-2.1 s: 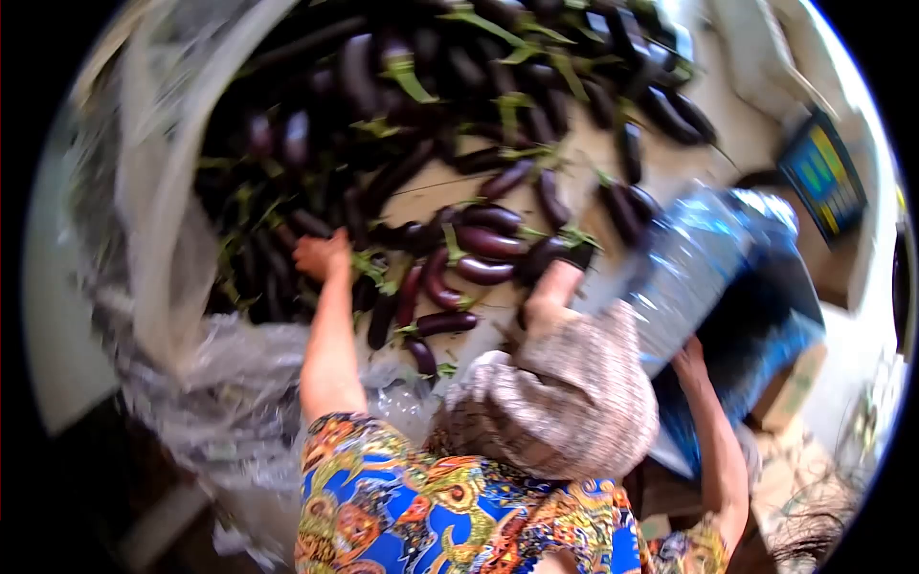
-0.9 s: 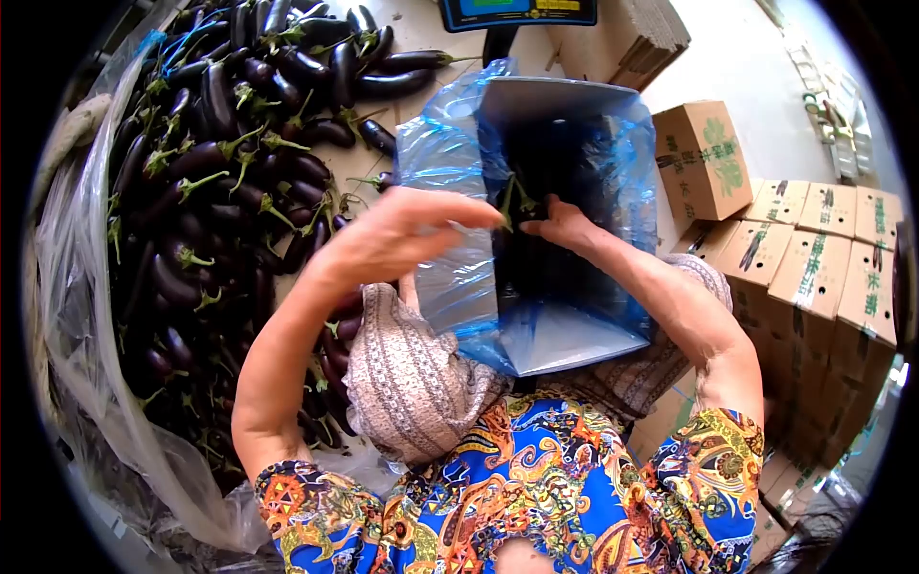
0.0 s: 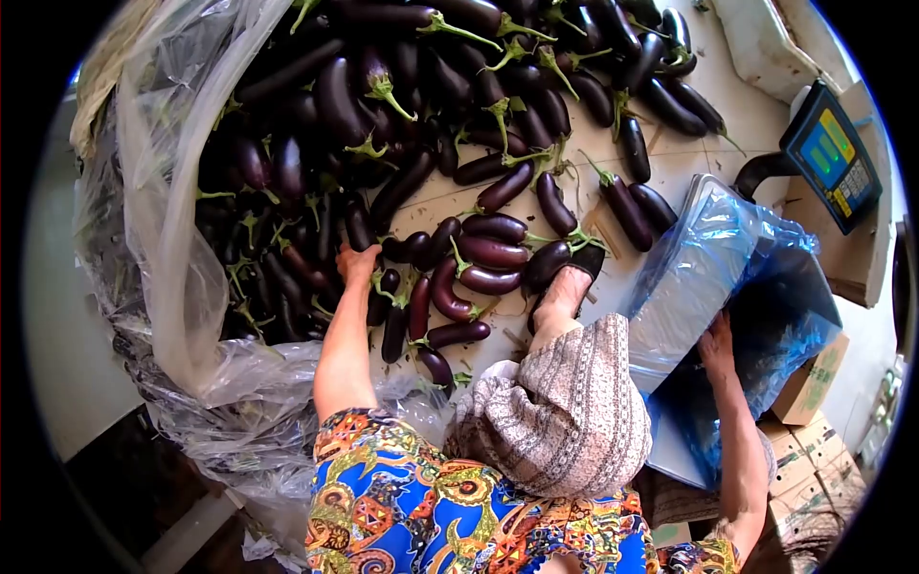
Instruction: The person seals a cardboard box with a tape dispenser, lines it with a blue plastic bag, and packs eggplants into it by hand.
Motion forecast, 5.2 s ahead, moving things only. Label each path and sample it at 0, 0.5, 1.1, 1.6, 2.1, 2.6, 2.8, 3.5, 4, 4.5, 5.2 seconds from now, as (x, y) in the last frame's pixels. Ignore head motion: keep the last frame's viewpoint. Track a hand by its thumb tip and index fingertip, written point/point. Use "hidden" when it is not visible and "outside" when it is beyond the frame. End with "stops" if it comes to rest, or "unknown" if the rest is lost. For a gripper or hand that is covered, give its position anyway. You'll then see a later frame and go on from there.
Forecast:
glossy purple eggplant: (358, 227) (682, 330) (725, 385) (711, 377) (714, 376) hidden hidden hidden hidden (707, 363) (707, 363)
plump eggplant with a long stem: hidden hidden hidden hidden hidden (354, 326) (354, 326) (358, 331) (456, 267) (837, 356) (747, 317)
left hand: (379, 248)/(353, 243) (633, 308)/(704, 283) (639, 256)/(654, 230) (451, 292)/(454, 284) (464, 318)/(466, 309) (406, 320)/(405, 313) (375, 327)/(366, 317) (384, 309)/(369, 297) (445, 279)/(446, 242) (793, 352)/(799, 279) (694, 286)/(705, 267)
right hand: (695, 320)/(705, 293) (783, 330)/(756, 296) (732, 357)/(739, 354) (709, 354)/(733, 324) (713, 352)/(731, 329) (782, 347)/(781, 341) (725, 367)/(728, 351) (680, 386)/(685, 365) (711, 381)/(719, 357) (797, 395)/(809, 338) (751, 294)/(741, 304)

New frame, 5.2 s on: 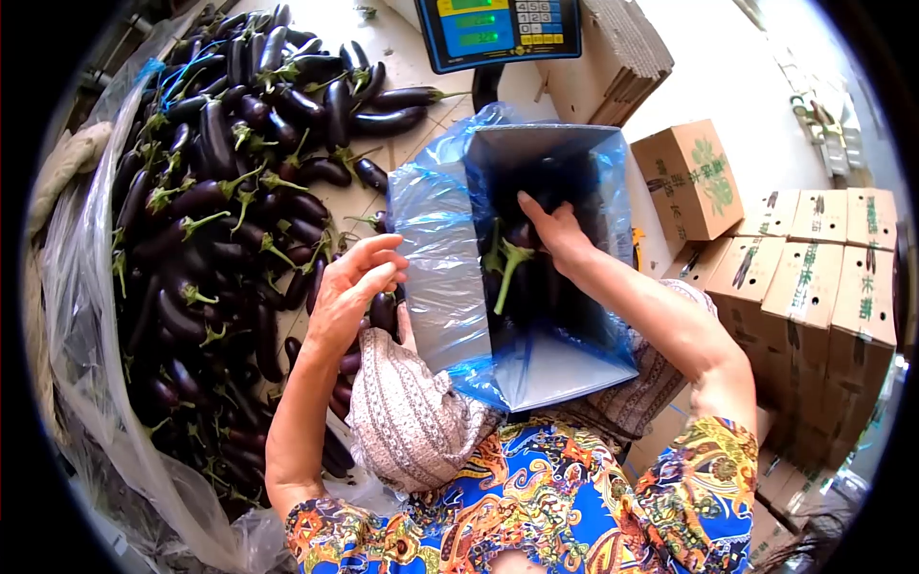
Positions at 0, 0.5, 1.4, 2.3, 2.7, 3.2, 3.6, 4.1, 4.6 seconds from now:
plump eggplant with a long stem: (527, 218) (520, 209) (512, 207) (512, 315) (506, 318) (528, 331) (556, 340) (572, 347) (577, 341)
dark eggplant with a curved stem: (181, 319) (181, 319) (181, 319) (181, 319) (171, 316) (300, 230) (551, 206) (540, 208) (524, 191)
left hand: (390, 267)/(401, 241) (399, 271)/(405, 245) (376, 273)/(379, 253) (285, 320)/(274, 310) (183, 320)/(175, 328) (287, 283)/(311, 224) (545, 223)/(532, 173) (553, 220)/(536, 197) (530, 207)/(529, 166)
right hand: (520, 196)/(544, 205) (518, 235)/(528, 197) (535, 252)/(528, 183) (543, 342)/(519, 296) (546, 338)/(519, 304) (554, 339)/(516, 317) (551, 357)/(525, 333) (537, 352)/(529, 340) (539, 352)/(531, 338)

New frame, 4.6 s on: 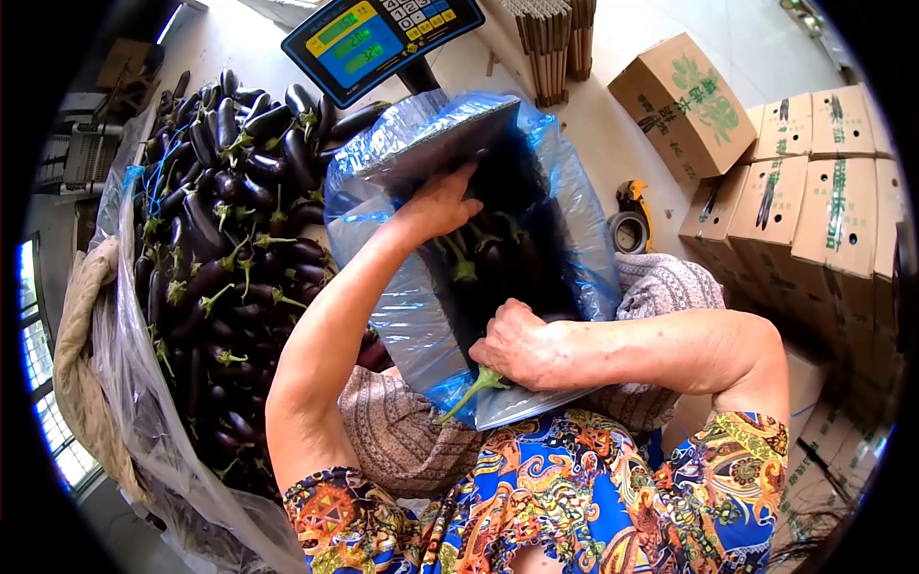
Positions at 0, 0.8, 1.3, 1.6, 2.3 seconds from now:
plump eggplant with a long stem: (520, 362) (518, 361) (517, 360) (519, 360) (484, 272)
dark eggplant with a curved stem: (471, 191) (470, 189) (468, 190) (472, 198) (448, 205)
left hand: (477, 208)/(470, 162) (445, 209)/(460, 170) (430, 216)/(448, 194) (451, 219)/(457, 189) (434, 224)/(438, 175)
right hand: (509, 362)/(500, 349) (505, 357)/(499, 347) (509, 359)/(500, 347) (509, 358)/(499, 348) (494, 275)/(458, 264)

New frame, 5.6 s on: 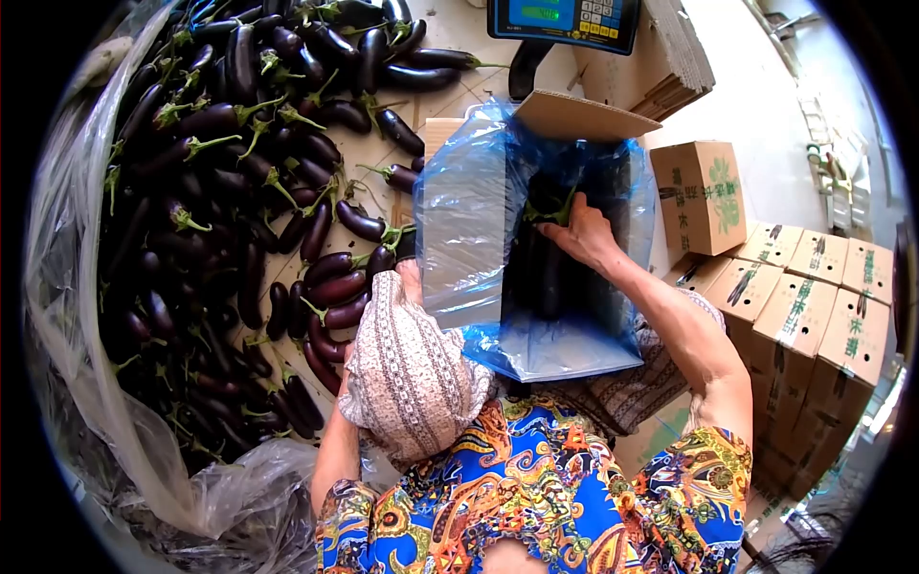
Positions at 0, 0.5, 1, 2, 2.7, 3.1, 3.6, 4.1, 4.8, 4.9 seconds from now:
plump eggplant with a long stem: (550, 201) (549, 202) (551, 204) (566, 216) (649, 127) (659, 137) (696, 224) (504, 208) (325, 233) (325, 235)
long purple eggplant: (161, 159) (161, 159) (161, 159) (162, 150) (507, 213) (543, 293) (575, 255) (582, 261) stops
blue plastic bag: (534, 244) (534, 244) (534, 244) (534, 244) (589, 237) (589, 256) (544, 253) stops
right hand: (545, 228)/(575, 205) (562, 242)/(552, 213) (538, 243)/(516, 230) (562, 238)/(544, 225) (714, 148)/(740, 112) (764, 194)/(785, 151) (797, 189)/(766, 159) (684, 237)/(685, 156) (636, 138)/(624, 131) (625, 122)/(616, 117)

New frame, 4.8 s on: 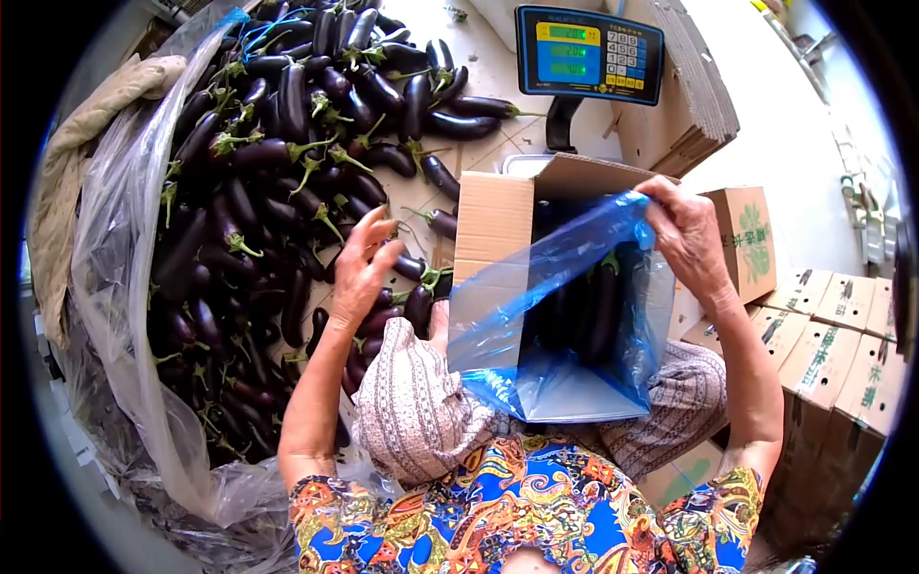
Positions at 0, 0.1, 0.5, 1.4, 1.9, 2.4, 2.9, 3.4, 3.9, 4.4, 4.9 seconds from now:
dark purple eggplant: (415, 108) (415, 108) (415, 108) (415, 108) (416, 106) (493, 122) (630, 349) (595, 307) (569, 308) stops
blue plastic bag: (560, 309) (561, 304) (566, 312) (563, 288) stops
left hand: (402, 253)/(379, 213) (491, 253)/(476, 187) (550, 234)/(553, 240) (441, 159)/(450, 168) (428, 132)/(412, 136) (434, 211)/(452, 158) (594, 314)/(650, 306) (572, 250)/(592, 232) (520, 247)/(537, 230) (337, 169)/(336, 157) (309, 109)/(282, 115)
right hand: (646, 202)/(636, 196) (634, 190)/(627, 185) (662, 234)/(661, 225) (609, 176)/(606, 169) (659, 135)/(655, 127) (673, 201)/(640, 206) (659, 401)/(635, 302) (582, 301)/(614, 271) (562, 292)/(606, 240) (573, 293)/(587, 241) (569, 290)/(582, 240)

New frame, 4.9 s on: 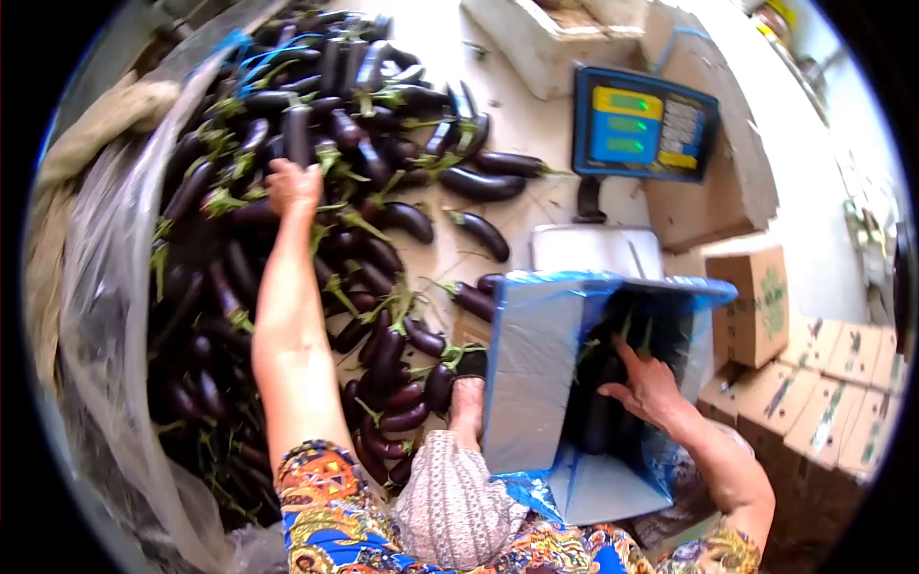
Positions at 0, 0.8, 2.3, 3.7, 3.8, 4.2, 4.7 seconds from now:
long dark eggplant: (296, 139) (625, 445) (590, 412) (604, 399) (604, 399) (594, 408) (589, 410)
left hand: (316, 164)/(285, 169) (620, 463)/(610, 366) (571, 408)/(605, 361) (595, 499)/(613, 465) (594, 485)/(617, 449) (586, 410)/(604, 380) (577, 405)/(596, 374)
right hand: (605, 390)/(620, 335) (608, 391)/(621, 347) (625, 398)/(632, 351) (683, 399)/(692, 365) (675, 400)/(682, 366) (627, 382)/(644, 357) (627, 333)/(633, 328)

